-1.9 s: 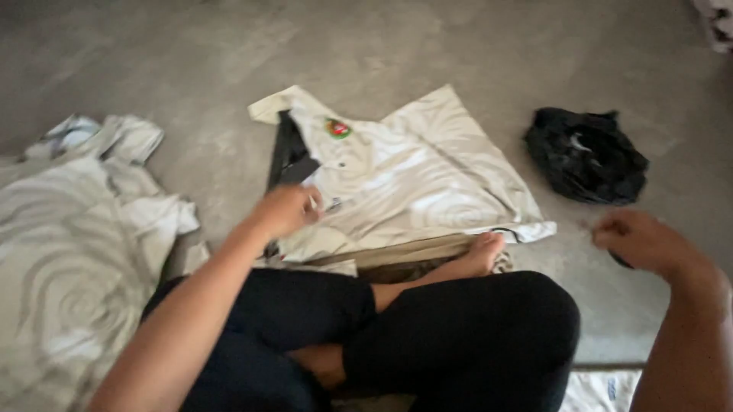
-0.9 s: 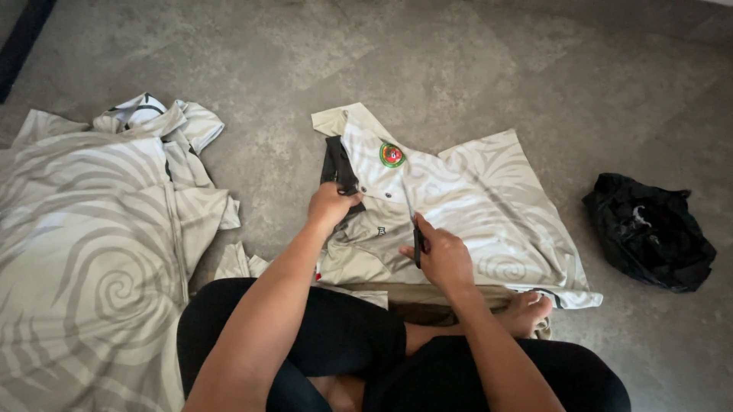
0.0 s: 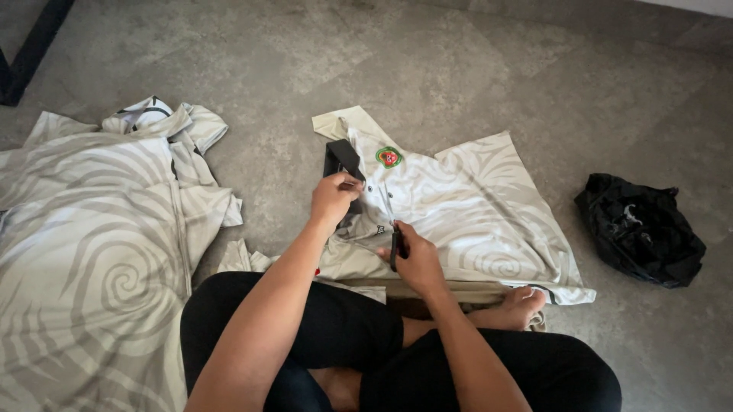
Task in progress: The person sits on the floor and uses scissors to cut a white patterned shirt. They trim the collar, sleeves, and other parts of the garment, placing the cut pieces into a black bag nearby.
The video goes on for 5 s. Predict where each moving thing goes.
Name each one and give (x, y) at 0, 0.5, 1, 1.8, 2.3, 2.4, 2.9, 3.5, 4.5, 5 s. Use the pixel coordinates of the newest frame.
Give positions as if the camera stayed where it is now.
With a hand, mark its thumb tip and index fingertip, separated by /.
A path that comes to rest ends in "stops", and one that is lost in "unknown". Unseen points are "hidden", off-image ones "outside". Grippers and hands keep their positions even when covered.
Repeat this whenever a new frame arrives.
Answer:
black-handled scissors: (394, 225) (391, 227) (398, 224) (387, 230) (387, 230) (388, 230) (388, 225) (391, 223) (398, 216) (411, 212)
left hand: (362, 190)/(362, 184) (363, 194)/(368, 185) (358, 201)/(361, 193) (353, 181)/(354, 179) (357, 180)/(356, 180) (360, 180)/(356, 178) (367, 181)/(364, 179) (358, 174)/(358, 174) (368, 185)/(365, 184) (361, 187)/(361, 184)
right hand: (377, 252)/(393, 224) (380, 256)/(397, 228) (381, 251)/(399, 227) (381, 257)/(395, 231) (387, 258)/(395, 233) (390, 257)/(395, 231) (390, 250)/(396, 225) (396, 247)/(398, 222) (381, 231)/(400, 215) (389, 228)/(406, 215)

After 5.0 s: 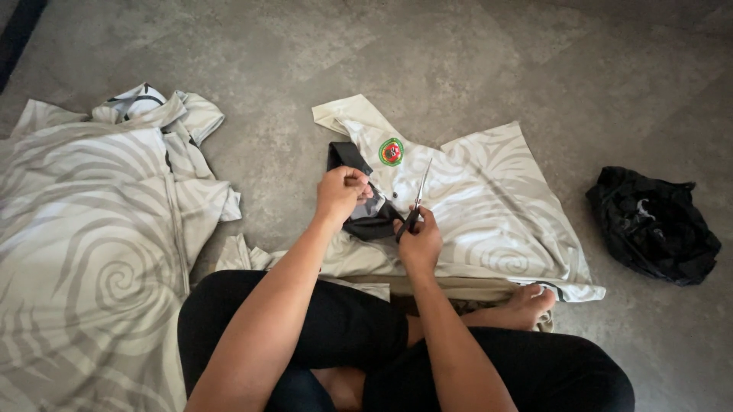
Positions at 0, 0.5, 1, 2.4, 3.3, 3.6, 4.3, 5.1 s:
black-handled scissors: (417, 206) (395, 220) (366, 235) (371, 235) (370, 234) (366, 235) (545, 231) (710, 244)
white patterned polo shirt with black collar and crest: (451, 206) (451, 206) (450, 206) (449, 205) (450, 206) (450, 205) (436, 192) (436, 192)
left hand: (365, 180)/(366, 178) (368, 179)/(369, 178) (361, 175)/(363, 174) (359, 174)/(360, 173) (356, 174)/(357, 173) (349, 169)/(350, 168) (515, 205)/(514, 205) (658, 220)/(693, 217)
right hand: (394, 223)/(412, 209) (370, 242)/(374, 223) (354, 250)/(351, 252) (363, 237)/(356, 239) (356, 242)/(353, 241) (354, 247)/(350, 240) (520, 239)/(536, 218) (693, 250)/(685, 235)

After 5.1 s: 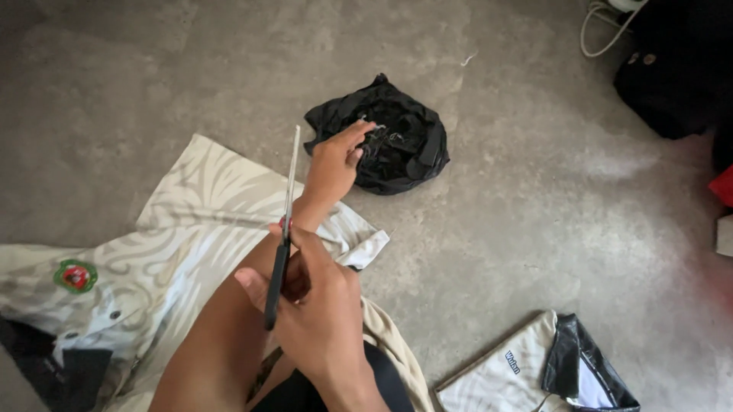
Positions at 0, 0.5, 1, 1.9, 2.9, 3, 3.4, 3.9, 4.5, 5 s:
black-handled scissors: (286, 227) (200, 275) (90, 376) (117, 341) (129, 351) (127, 354) (128, 354) (115, 354) (115, 347) (119, 344)
white patterned polo shirt with black collar and crest: (172, 269) (172, 269) (200, 258) (185, 276) (191, 273) (189, 275) (190, 272) (179, 279) stops
left hand: (355, 148)/(373, 126) (218, 261)/(223, 269) (34, 382)/(12, 388) (18, 376)/outside (50, 355)/(54, 349) (39, 356)/(42, 347) (32, 348)/(42, 338) (25, 352)/(33, 346) (37, 347)/(42, 342) (29, 349)/(39, 342)
right hand: (242, 271)/(271, 227) (173, 335)/(201, 268) outside/(104, 368) (118, 380)/(128, 336) (137, 389)/(143, 346) (134, 393)/(141, 349) (141, 389)/(138, 347) (144, 373)/(122, 346) (150, 363)/(122, 341) (151, 362)/(127, 338)

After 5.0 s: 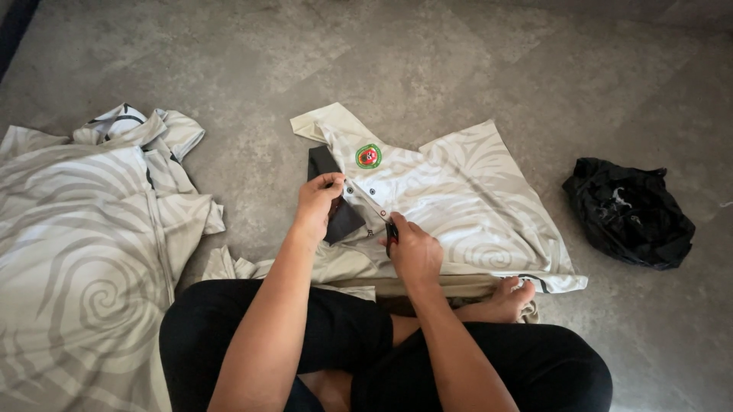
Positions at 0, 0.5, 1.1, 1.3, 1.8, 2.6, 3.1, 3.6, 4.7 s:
black-handled scissors: (385, 216) (399, 217) (594, 266) (633, 294) (572, 265) (410, 231) (388, 235) (384, 236) (376, 236)
left hand: (338, 179)/(341, 179) (341, 179)/(342, 174) (586, 220)/(587, 219) (635, 217)/(639, 222) (610, 204)/(636, 187) (352, 208)/(314, 183) (341, 205)/(319, 184) (351, 195)/(346, 196) (336, 190)/(331, 184)
right hand: (389, 243)/(394, 217) (387, 237)/(403, 220) (583, 250)/(587, 248) (614, 279)/(620, 277) (564, 250)/(566, 249) (386, 245)/(407, 229) (373, 260)/(390, 237) stops

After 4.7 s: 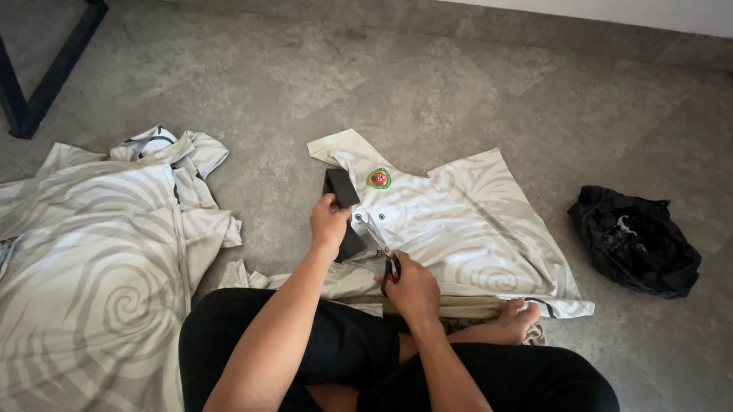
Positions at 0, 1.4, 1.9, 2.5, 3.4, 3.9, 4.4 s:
black-handled scissors: (386, 252) (385, 249) (384, 247) (381, 241) (379, 237) (381, 237) (395, 235)
left hand: (349, 208)/(344, 201) (354, 196)/(353, 196) (354, 199)/(353, 197) (353, 199)/(353, 198) (351, 203)/(351, 202) (351, 201)/(352, 202) (345, 193)/(345, 191)
right hand: (380, 279)/(395, 255) (378, 276)/(394, 253) (378, 274)/(393, 250) (386, 269)/(390, 241) (388, 267)/(390, 240) (390, 267)/(391, 241) (385, 262)/(404, 239)

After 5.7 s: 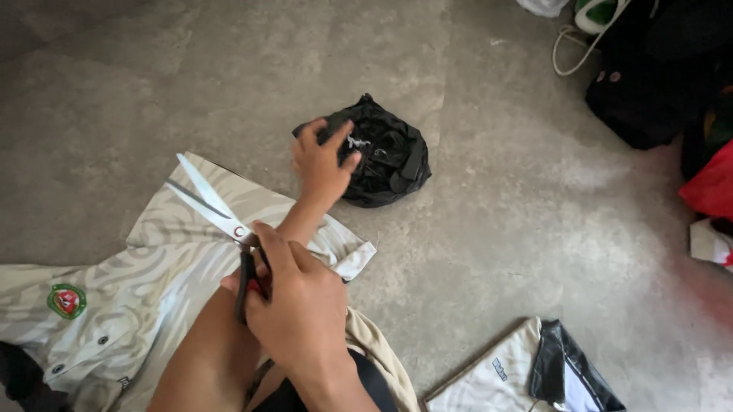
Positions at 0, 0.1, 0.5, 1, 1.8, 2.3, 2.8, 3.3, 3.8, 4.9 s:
black-handled scissors: (239, 233) (236, 237) (204, 270) outside (92, 411) (128, 371) (131, 334) (115, 345) (139, 369) (151, 342)
white patterned polo shirt with black collar and crest: (160, 292) (160, 292) (160, 292) (160, 292) (172, 303) (178, 296) (168, 306) (201, 277) (190, 281) (189, 284)
left hand: (355, 154)/(350, 126) (347, 148)/(334, 114) (235, 295)/(218, 212) outside outside (31, 398)/(24, 390) (55, 376)/(46, 376) (129, 327)/(131, 320) (103, 320)/(99, 316) (98, 327)/(97, 323)
right hand: (232, 274)/(256, 223) (250, 282)/(253, 224) (227, 317)/(216, 261) outside/(128, 411) outside/(99, 401) (151, 395)/(141, 363) (130, 373)/(148, 326) (107, 394)/(130, 339) (153, 405)/(162, 361) (175, 365)/(175, 342)

